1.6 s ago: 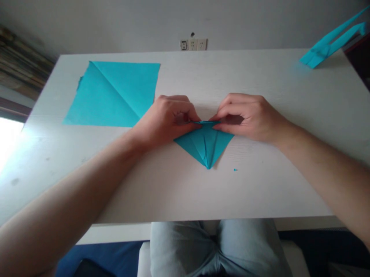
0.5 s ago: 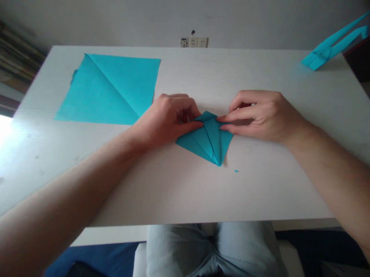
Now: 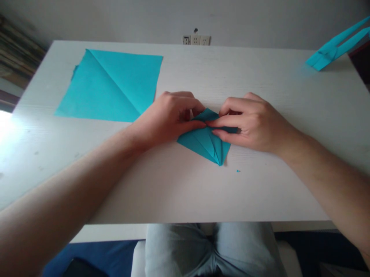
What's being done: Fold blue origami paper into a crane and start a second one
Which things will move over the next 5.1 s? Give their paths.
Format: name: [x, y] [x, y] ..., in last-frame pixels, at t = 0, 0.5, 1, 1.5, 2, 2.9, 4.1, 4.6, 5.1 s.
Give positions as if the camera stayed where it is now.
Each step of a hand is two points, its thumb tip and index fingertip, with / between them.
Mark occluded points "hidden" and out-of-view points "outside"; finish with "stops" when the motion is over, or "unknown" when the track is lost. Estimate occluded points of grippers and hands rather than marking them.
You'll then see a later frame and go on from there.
partly folded blue origami paper: [209, 137] [208, 138] [209, 138] [208, 138] [209, 140] [212, 142] [217, 141] [216, 142] [213, 139]
left hand: [200, 122]/[200, 122] [202, 127]/[202, 123] [192, 123]/[193, 126] [187, 122]/[193, 127] [195, 126]/[198, 131] [191, 128]/[182, 131] [207, 145]/[217, 131] [210, 147]/[214, 132] [209, 147]/[211, 132]
right hand: [215, 129]/[207, 128] [216, 129]/[202, 131] [217, 128]/[202, 126] [217, 129]/[205, 134] [216, 131]/[207, 134] [215, 132]/[204, 133] [228, 133]/[211, 134] [224, 130]/[208, 126] [224, 129]/[206, 126]

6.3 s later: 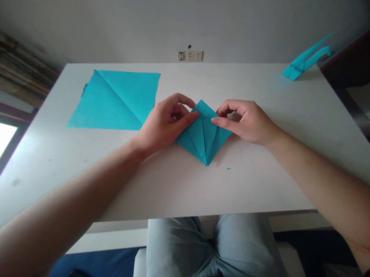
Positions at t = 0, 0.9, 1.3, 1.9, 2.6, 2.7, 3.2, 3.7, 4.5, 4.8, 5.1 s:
partly folded blue origami paper: [203, 132] [208, 127] [206, 135] [206, 137] [206, 136] [207, 137] [207, 137] [209, 137] [213, 135] stops
left hand: [200, 115]/[194, 110] [194, 124]/[196, 118] [194, 129]/[200, 125] [206, 158]/[205, 124] [205, 154]/[192, 143] [202, 152]/[192, 143] [207, 157]/[191, 145] [207, 161]/[200, 146] [217, 158]/[212, 159] [214, 154]/[210, 158] [212, 156]/[206, 160]
right hand: [205, 124]/[218, 124] [213, 113]/[222, 117] [212, 127]/[209, 125] [208, 151]/[206, 128] [211, 152]/[212, 134] [211, 153]/[216, 136] [219, 160]/[227, 140] [219, 160]/[230, 140] [217, 135]/[224, 134] [215, 138]/[222, 134] [215, 141]/[221, 134]

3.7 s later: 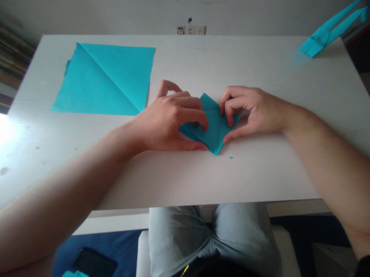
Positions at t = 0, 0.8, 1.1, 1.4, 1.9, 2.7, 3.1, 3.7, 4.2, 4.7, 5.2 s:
partly folded blue origami paper: [212, 124] [215, 122] [215, 121] [215, 121] [215, 122] [220, 126] [215, 128] [212, 126] [204, 117] [200, 120] [198, 119]
left hand: [209, 150]/[202, 134] [220, 147]/[214, 148] [216, 142]/[212, 146] [214, 144]/[207, 149] [215, 147]/[209, 147] [210, 130]/[212, 132] [217, 120]/[206, 120] [207, 108]/[220, 102] [204, 105]/[212, 95] [183, 107]/[184, 103] [182, 119]/[186, 106]
right hand: [221, 148]/[234, 127] [220, 122]/[227, 121] [218, 125]/[225, 121] [218, 128]/[224, 120] [222, 123]/[221, 117] [223, 141]/[220, 122] [219, 124]/[223, 121] [215, 108]/[218, 107] [207, 129]/[201, 123] [211, 122]/[201, 119] [205, 120]/[191, 121]

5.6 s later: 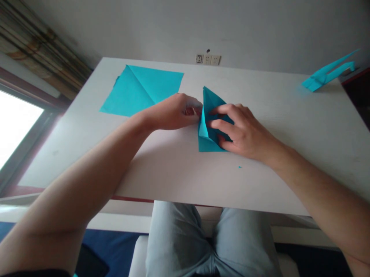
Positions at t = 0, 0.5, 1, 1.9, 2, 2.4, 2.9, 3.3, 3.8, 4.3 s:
left hand: [199, 118]/[197, 123] [213, 117]/[214, 66] [209, 131]/[202, 129] [201, 99]/[194, 105] [201, 99]/[190, 104] [194, 110]/[186, 105] unknown
right hand: [221, 133]/[204, 127] [218, 131]/[206, 133] [221, 142]/[216, 133] [215, 140]/[212, 127] [214, 141]/[212, 128] [214, 145]/[210, 130] [218, 145]/[210, 126] [219, 146]/[209, 125] stops

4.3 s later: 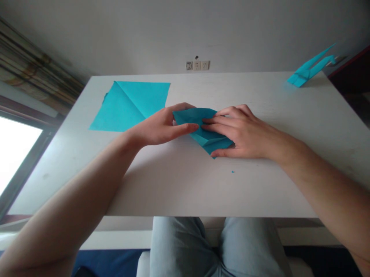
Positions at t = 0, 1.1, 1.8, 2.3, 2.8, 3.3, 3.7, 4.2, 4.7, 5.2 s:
partly folded blue origami paper: [204, 130] [208, 130] [208, 130] [205, 128] [207, 128] [202, 123] [201, 127] [201, 128] stops
left hand: [202, 128]/[200, 118] [198, 137]/[187, 128] [202, 133]/[200, 133] [197, 127]/[194, 131] [208, 136]/[199, 140] [209, 139]/[202, 141] [203, 129]/[203, 138] [211, 138]/[203, 139] [207, 137]/[202, 138] [202, 137]/[199, 136]
right hand: [209, 153]/[198, 130] [213, 138]/[210, 136] [214, 133]/[215, 134] [216, 133]/[211, 139] [216, 132]/[212, 139] [223, 141]/[210, 141] [226, 146]/[211, 139] [225, 153]/[214, 153] [226, 155]/[213, 153] [228, 155]/[214, 154]

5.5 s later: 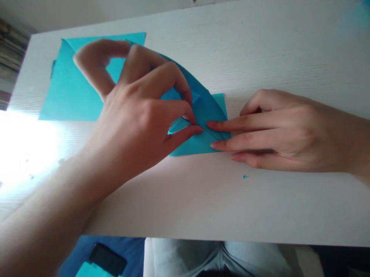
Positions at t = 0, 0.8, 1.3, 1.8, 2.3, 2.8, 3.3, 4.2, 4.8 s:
partly folded blue origami paper: [197, 112] [195, 114] [196, 113] [196, 112] [195, 113] [194, 110] [191, 103] [196, 109] [190, 108]
left hand: [196, 121]/[190, 120] [180, 116]/[176, 110] [181, 112]/[177, 110] [174, 112]/[177, 109] [182, 118]/[177, 108] [182, 114]/[180, 107] [194, 167]/[203, 152] [196, 166]/[186, 134] [182, 124]/[161, 113]
right hand: [236, 153]/[214, 152] [238, 153]/[219, 151] [237, 155]/[213, 148] [240, 153]/[218, 151] [244, 164]/[227, 156] [237, 158]/[217, 147] [223, 153]/[209, 145] [223, 151]/[207, 142] [224, 152]/[209, 144]

